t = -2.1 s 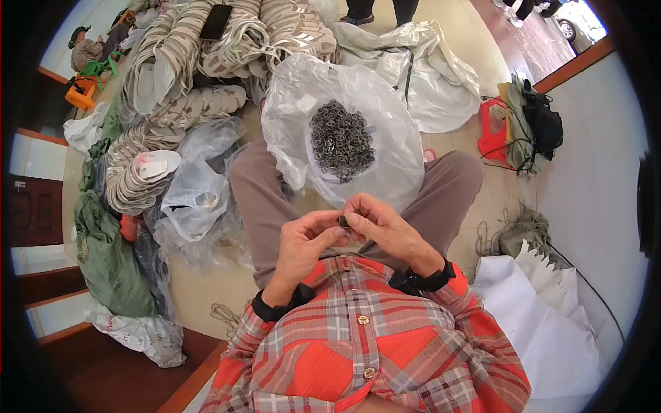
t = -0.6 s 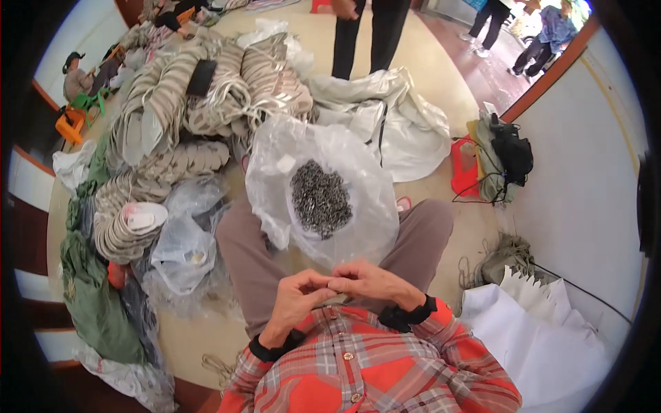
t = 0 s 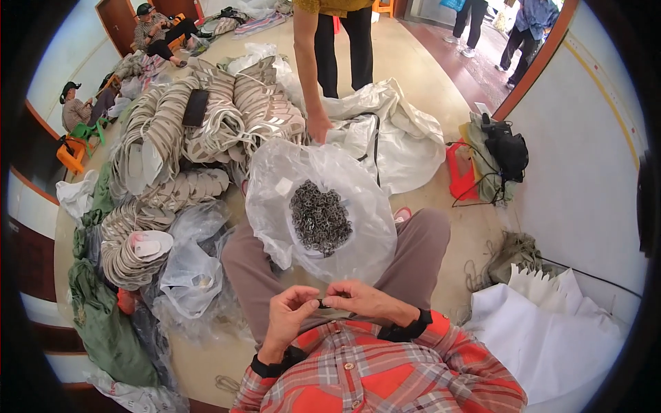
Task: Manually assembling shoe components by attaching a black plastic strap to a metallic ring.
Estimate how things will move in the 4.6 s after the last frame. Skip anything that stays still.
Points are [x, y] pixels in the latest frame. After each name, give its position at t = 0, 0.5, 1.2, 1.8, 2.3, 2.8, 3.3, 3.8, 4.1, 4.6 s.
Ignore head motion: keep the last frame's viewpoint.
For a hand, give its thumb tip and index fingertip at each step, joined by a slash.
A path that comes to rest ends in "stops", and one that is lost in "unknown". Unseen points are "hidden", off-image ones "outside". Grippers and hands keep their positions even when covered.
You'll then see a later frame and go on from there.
black strap with metal buckle: [321, 303] [301, 284] hidden hidden hidden hidden hidden hidden hidden hidden
clear plastic bag of metal buckles: [321, 213] [321, 213] [321, 213] [326, 217] [320, 216] [312, 196] [319, 209] [314, 258] [297, 272] [307, 272]
left hand: [317, 304]/[316, 293] [307, 292]/[318, 292] [252, 275]/[253, 276] [230, 245]/[222, 241] [293, 229]/[291, 219] [308, 240]/[306, 236] [317, 228]/[312, 217] [303, 241]/[305, 231] [303, 237]/[307, 226] [305, 245]/[307, 233]
right hand: [325, 302]/[330, 306] [318, 289]/[318, 285] [328, 295]/[327, 294] [377, 227]/[397, 196] [356, 245]/[353, 236] [333, 176]/[355, 146] [313, 222]/[305, 214] [352, 86]/[365, 65] [419, 56]/[430, 47] [382, 24]/[394, 14]

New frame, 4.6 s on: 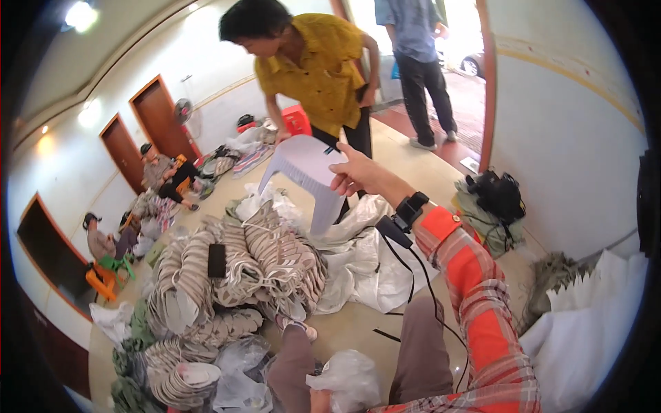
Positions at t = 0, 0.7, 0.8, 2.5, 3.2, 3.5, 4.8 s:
clear plastic bag of metal buckles: [347, 381] [356, 372] [352, 377] [358, 387] [354, 386] [353, 387] [357, 345]
red plastic stool: [296, 122] [296, 122] [296, 122] [296, 122] [296, 122] [296, 122] [343, 156]
left hand: [336, 361]/[336, 351] [340, 348]/[338, 337] [337, 351]/[336, 340] [346, 388]/[345, 375] [341, 390]/[339, 377] [337, 388]/[337, 379] [317, 251]/[320, 245]
right hand: [332, 170]/[342, 148] [403, 350]/[400, 348] [406, 362]/[405, 358] [412, 377]/[420, 366] [386, 264]/[385, 270] [373, 207]/[370, 217] [410, 128]/[400, 124]

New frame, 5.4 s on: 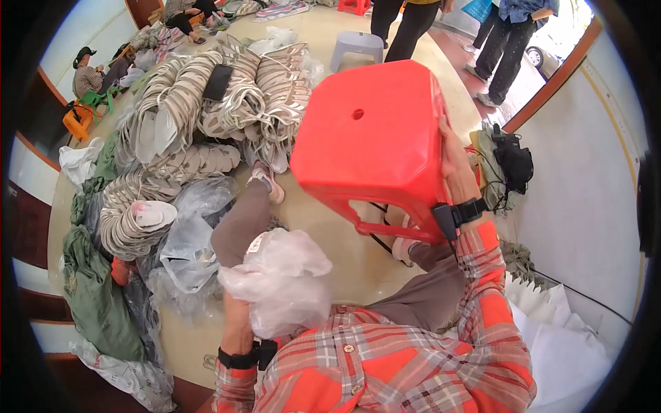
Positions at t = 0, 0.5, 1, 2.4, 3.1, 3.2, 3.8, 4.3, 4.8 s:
clear plastic bag of metal buckles: [281, 283] [195, 271] [338, 132] [336, 159] [333, 145] [328, 147] [321, 143] [347, 153] [347, 153]
red plastic stool: [372, 150] [321, 180] [359, 194] [334, 236] stops
white plastic bag of black straps: [190, 253] [190, 253] [190, 253] [190, 253] [181, 236] [183, 241] [187, 253] stops
left hand: [252, 275]/[257, 267] [159, 302]/[160, 280] [332, 129]/[335, 114] [244, 170]/[246, 165] [194, 201]/[192, 199] [194, 223]/[184, 220] [185, 251]/[181, 245] [252, 320]/[255, 310] [339, 224]/[338, 210]
right hand: [444, 114]/[429, 111] [388, 145]/[370, 147] [405, 162]/[397, 161] [415, 220]/[405, 211] [336, 224]/[317, 225] [324, 229]/[308, 231] [325, 269]/[321, 270] [336, 312]/[320, 307] [389, 274]/[389, 254]

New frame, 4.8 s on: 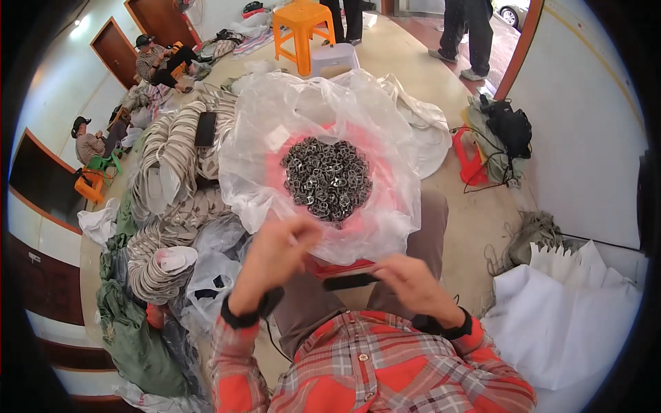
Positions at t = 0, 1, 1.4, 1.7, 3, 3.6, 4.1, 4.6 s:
black plastic strap: [350, 281] [337, 223] [340, 226] [335, 244] [324, 262] [334, 260] [329, 260] [364, 258]
small metal ring buckle: hidden [304, 219] [308, 232] [325, 238] [321, 268] [348, 262] hidden hidden
left hand: [317, 242]/[315, 229] [300, 217]/[306, 206] [303, 233]/[306, 221] [312, 247]/[315, 234] [312, 264]/[319, 251] [345, 268]/[350, 252] [343, 261]/[341, 243] [362, 266]/[366, 257]
right hand: [376, 280]/[370, 261] [355, 243]/[349, 218] [355, 247]/[348, 227] [350, 255]/[340, 239] [342, 269]/[333, 262] [351, 258]/[347, 238] [340, 273]/[331, 251] [357, 258]/[363, 258]

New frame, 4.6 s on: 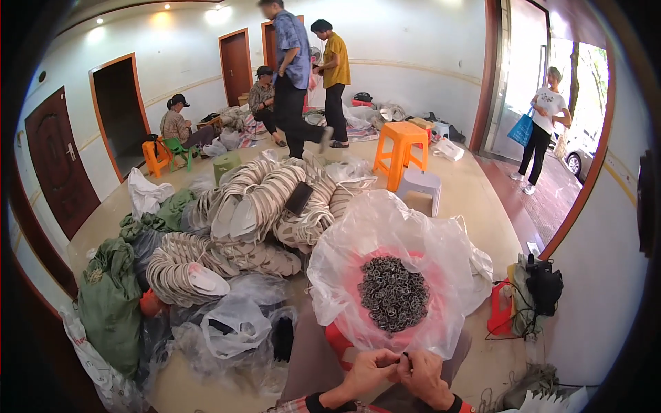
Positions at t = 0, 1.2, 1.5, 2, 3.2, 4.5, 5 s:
black plastic strap: [406, 360] [406, 353] [408, 348] [414, 346] [404, 350] [390, 357] [389, 357]
small metal ring buckle: hidden hidden hidden hidden [400, 352] hidden [387, 368]
left hand: [402, 366]/[406, 360] [395, 358]/[402, 353] [399, 353]/[403, 350] [403, 351]/[407, 351] [399, 350]/[402, 349] [389, 359]/[388, 353] [378, 372]/[379, 364]
right hand: [401, 359]/[406, 360] [400, 350]/[403, 346] [400, 349]/[399, 345] [405, 345]/[404, 341] [416, 332]/[412, 345] [386, 366]/[393, 359] [383, 390]/[386, 376]

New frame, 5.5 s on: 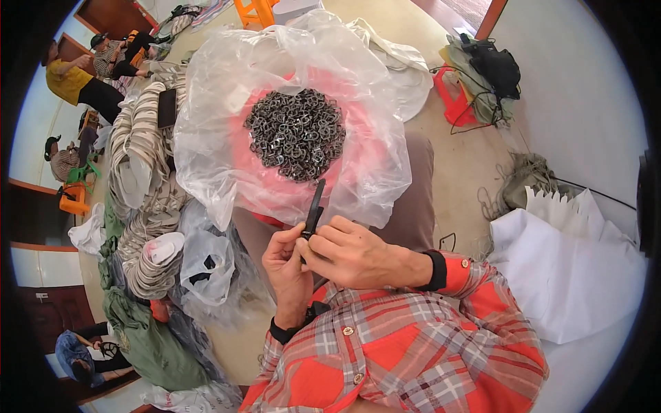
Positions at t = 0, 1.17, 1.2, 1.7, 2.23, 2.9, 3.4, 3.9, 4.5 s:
black plastic strap: [313, 215] [314, 239] [311, 239] [316, 241] [306, 237] [300, 227] hidden hidden hidden
small metal ring buckle: [308, 234] [315, 237] [312, 239] [317, 245] [307, 240] hidden hidden hidden hidden
left hand: [301, 241]/[298, 229] [311, 251]/[309, 225] [311, 251]/[311, 226] [322, 251]/[323, 230] [312, 247]/[306, 227] [322, 250]/[320, 232] [319, 250]/[317, 238] [319, 266]/[310, 260] [290, 292]/[284, 290]
right hand: [325, 263]/[312, 249] [325, 249]/[318, 227] [325, 250]/[315, 230] [320, 249]/[310, 240] [305, 230]/[309, 224] [319, 235]/[320, 213] [312, 248]/[308, 228] [319, 266]/[308, 244] [302, 285]/[286, 272]

